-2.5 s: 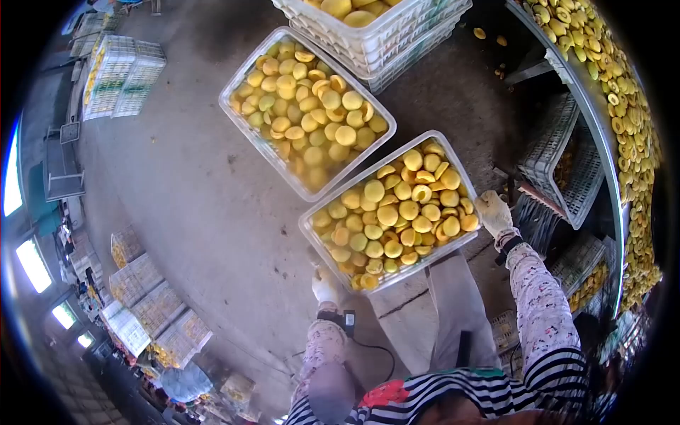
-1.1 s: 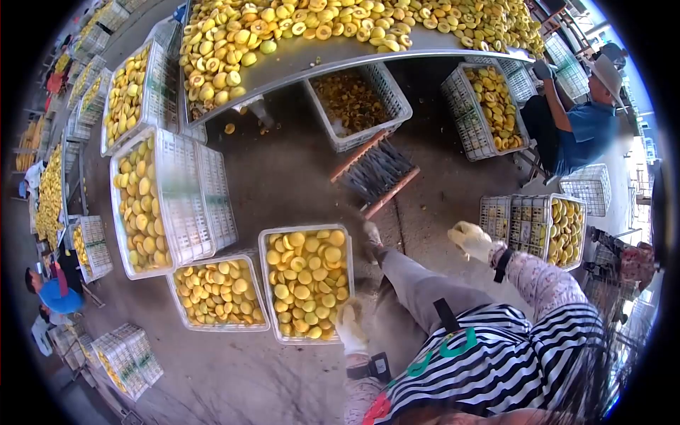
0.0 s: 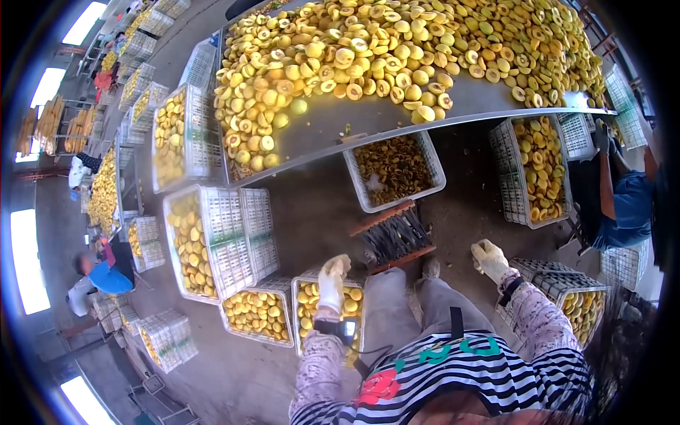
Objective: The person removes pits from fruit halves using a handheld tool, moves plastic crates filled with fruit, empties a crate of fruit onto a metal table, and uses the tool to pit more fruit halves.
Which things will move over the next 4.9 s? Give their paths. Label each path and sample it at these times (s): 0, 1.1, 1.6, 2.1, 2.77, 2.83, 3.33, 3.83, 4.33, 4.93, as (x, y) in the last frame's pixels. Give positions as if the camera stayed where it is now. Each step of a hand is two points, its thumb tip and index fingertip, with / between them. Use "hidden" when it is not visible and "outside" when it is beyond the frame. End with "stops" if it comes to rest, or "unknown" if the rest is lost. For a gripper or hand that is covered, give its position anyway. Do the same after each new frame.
small metal pitting tool: hidden (389, 106) (381, 103) (368, 131) (374, 130) (374, 131) (360, 137) (340, 201) (379, 174) (469, 136)
yellow peach half: hidden (349, 85) (360, 111) (359, 123) (363, 117) (364, 118) (358, 134) (285, 282) hidden hidden
left hand: (339, 260)/(343, 258) (355, 91)/(355, 79) (360, 106)/(361, 104) (342, 116)/(351, 114) (353, 106)/(363, 105) (355, 107)/(364, 105) (350, 122)/(363, 115) (291, 276)/(287, 274) (308, 190)/(311, 188) (373, 83)/(359, 87)
right hand: (474, 248)/(474, 254) (397, 110)/(397, 112) (376, 105)/(376, 112) (364, 131)/(369, 142) (368, 131)/(369, 143) (369, 132)/(370, 145) (370, 129)/(374, 146) (341, 201)/(348, 216) (381, 181)/(385, 193) (468, 139)/(470, 152)

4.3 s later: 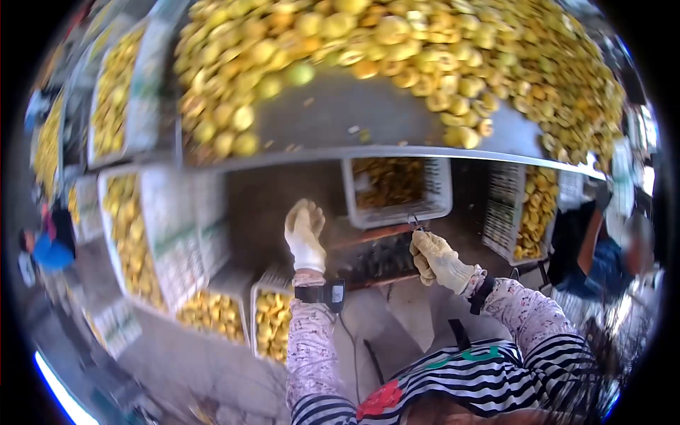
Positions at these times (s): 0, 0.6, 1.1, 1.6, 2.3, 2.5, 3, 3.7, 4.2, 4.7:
small metal pitting tool: (416, 224) (512, 191) (489, 128) (430, 170) (421, 184) (419, 190) (424, 194) (425, 201) (425, 208) (431, 210)
yellow peach half: hidden hidden (432, 91) (422, 155) (418, 165) (418, 170) (426, 169) (421, 182) (421, 193) (422, 196)
left hand: (301, 210)/(303, 204) (412, 74)/(390, 71) (431, 94)/(422, 84) (404, 134)/(413, 134) (407, 150)/(415, 151) (399, 149)/(414, 153) (409, 151)/(421, 157) (403, 148)/(422, 165) (394, 167)/(412, 170) (410, 173)/(421, 176)
right hand: (420, 236)/(419, 252) (512, 196)/(508, 211) (487, 135)/(481, 150) (430, 176)/(426, 181) (418, 194)/(410, 206) (416, 198)/(409, 199) (421, 198)/(411, 201) (420, 206)/(415, 208) (426, 215)/(419, 230) (433, 212)/(430, 232)

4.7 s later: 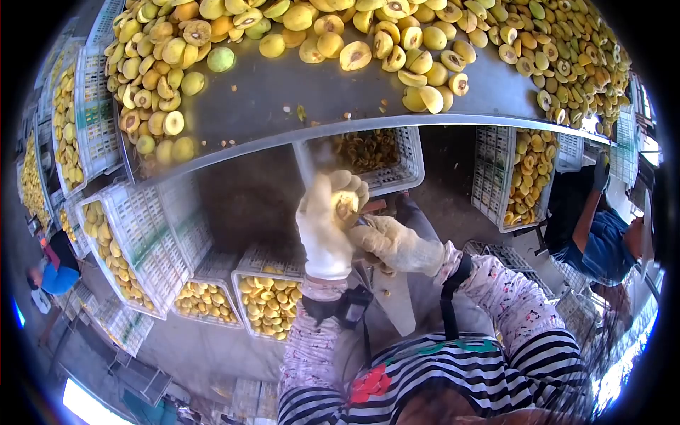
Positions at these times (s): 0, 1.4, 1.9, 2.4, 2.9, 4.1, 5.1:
small metal pitting tool: (358, 220) (368, 223) (364, 225) (358, 231) (349, 234) hidden (457, 122)
yellow peach half: (344, 205) (355, 208) (353, 211) (350, 217) (348, 222) hidden hidden
left hand: (322, 179)/(344, 176) (316, 184)/(348, 188) (335, 191)/(356, 201) (341, 198)/(355, 211) (338, 192)/(356, 221) (216, 309)/(211, 311) (386, 60)/(375, 49)
right hand: (359, 225)/(360, 246) (356, 239)/(360, 229) (359, 237)/(360, 254) (360, 249)/(354, 260) (363, 240)/(363, 267) (328, 189)/(331, 204) (456, 131)/(447, 141)

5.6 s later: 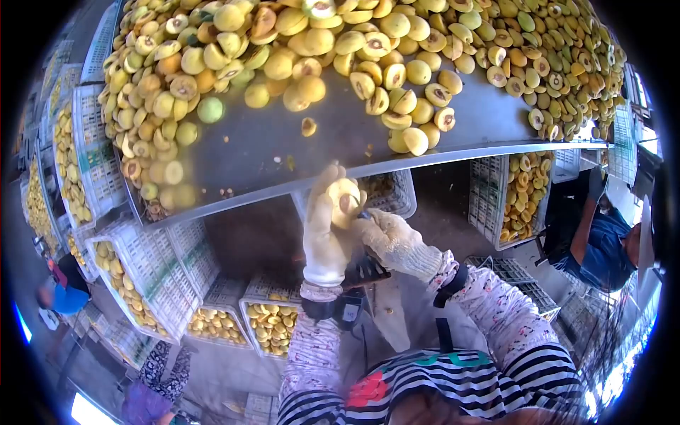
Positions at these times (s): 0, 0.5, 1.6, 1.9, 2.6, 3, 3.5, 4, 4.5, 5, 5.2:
small metal pitting tool: (363, 214) (323, 263) (342, 266) (359, 262) (350, 261) (336, 263) (335, 268) (333, 277) (316, 265) (305, 248) (340, 231)
yellow peach half: (343, 201) (303, 257) (327, 267) (340, 258) (329, 250) (318, 253) (320, 258) (325, 269) (266, 293) hidden hidden
left hand: (320, 193)/(334, 174) (269, 235)/(300, 235) (331, 283)/(310, 236) (349, 278)/(327, 216) (294, 240)/(316, 216) (286, 244)/(310, 229) (299, 244)/(309, 227) (323, 252)/(347, 242) (255, 289)/(256, 278) (234, 311)/(239, 304) (254, 247)/(256, 238)
right hand: (357, 224)/(357, 231) (314, 276)/(321, 261) (337, 284)/(328, 254) (354, 274)/(348, 247) (340, 276)/(354, 257) (319, 280)/(333, 263) (321, 293)/(322, 271) (337, 285)/(343, 306) (314, 277)/(323, 286) (299, 258)/(310, 258) (330, 247)/(340, 242)

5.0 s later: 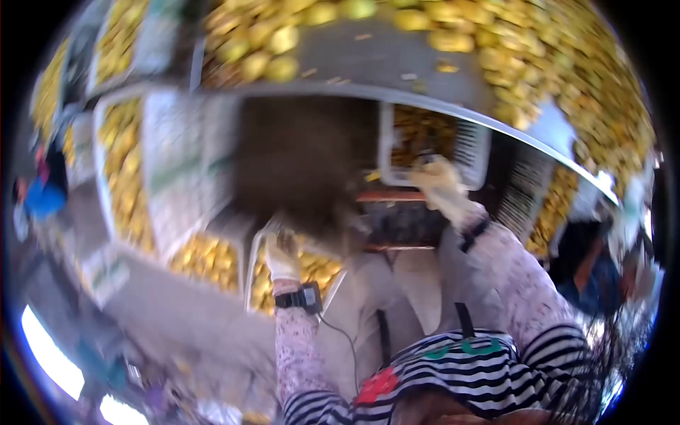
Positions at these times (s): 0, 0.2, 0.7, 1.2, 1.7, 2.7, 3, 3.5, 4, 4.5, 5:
small metal pitting tool: (425, 161) (467, 155) (537, 191) (533, 185) (544, 150) (490, 169) (496, 170) (507, 174) (506, 178) (480, 188) (455, 198)
yellow peach half: hidden hidden hidden (517, 61) (508, 97) (494, 156) (504, 153) (518, 156) (511, 165) (449, 156) (273, 264)
left hand: (268, 233)/(275, 228) (381, 135)/(381, 130) (508, 81)/(496, 67) (515, 83)/(528, 69) (512, 98)/(510, 87) (485, 133)/(487, 135) (498, 125)/(502, 134) (521, 127)/(519, 136) (516, 142)/(525, 153) (438, 140)/(445, 134) (272, 255)/(274, 257)
right hand: (416, 170)/(423, 176) (459, 165)/(459, 168) (530, 194)/(527, 195) (529, 186)/(525, 188) (541, 154)/(535, 154) (497, 175)/(479, 188) (498, 175)/(485, 193) (516, 180)/(503, 198) (514, 178)/(507, 209) (496, 163)/(490, 188) (430, 206)/(429, 229)

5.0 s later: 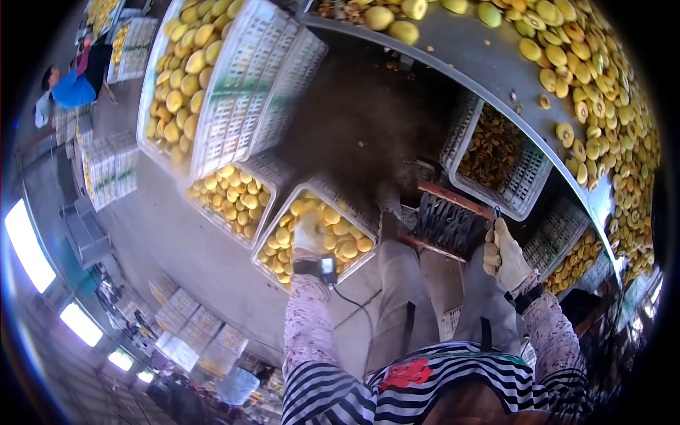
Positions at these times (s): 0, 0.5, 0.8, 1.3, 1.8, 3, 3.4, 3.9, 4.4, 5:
small metal pitting tool: (527, 220) (504, 220) (560, 236) (599, 215) (575, 203) (591, 217) (591, 221) (590, 226) (590, 229) (598, 199)
yellow peach half: (565, 134) (565, 134) (565, 134) (584, 169) (578, 192) (584, 202) (510, 169) hidden hidden hidden
yellow peach half: (578, 149) (578, 149) (578, 149) (578, 149) (578, 149) (578, 149) (578, 149) (578, 149) (578, 149) (595, 185)
left hand: (312, 212)/(312, 215) (372, 156)/(379, 163) (562, 133)/(567, 124) (593, 169)/(591, 162) (587, 171)/(584, 171) (594, 184)/(595, 183) (512, 156)/(512, 152) (287, 188)/(284, 191) (585, 143)/(590, 138) (604, 173)/(602, 171)
right hand: (503, 219)/(493, 240) (506, 222)/(496, 239) (556, 237)/(551, 242) (601, 220)/(592, 227) (580, 208)/(562, 211) (593, 219)/(587, 242) (549, 191)/(544, 211) (522, 204)/(513, 222) (588, 232)/(579, 242) (603, 201)/(589, 209)

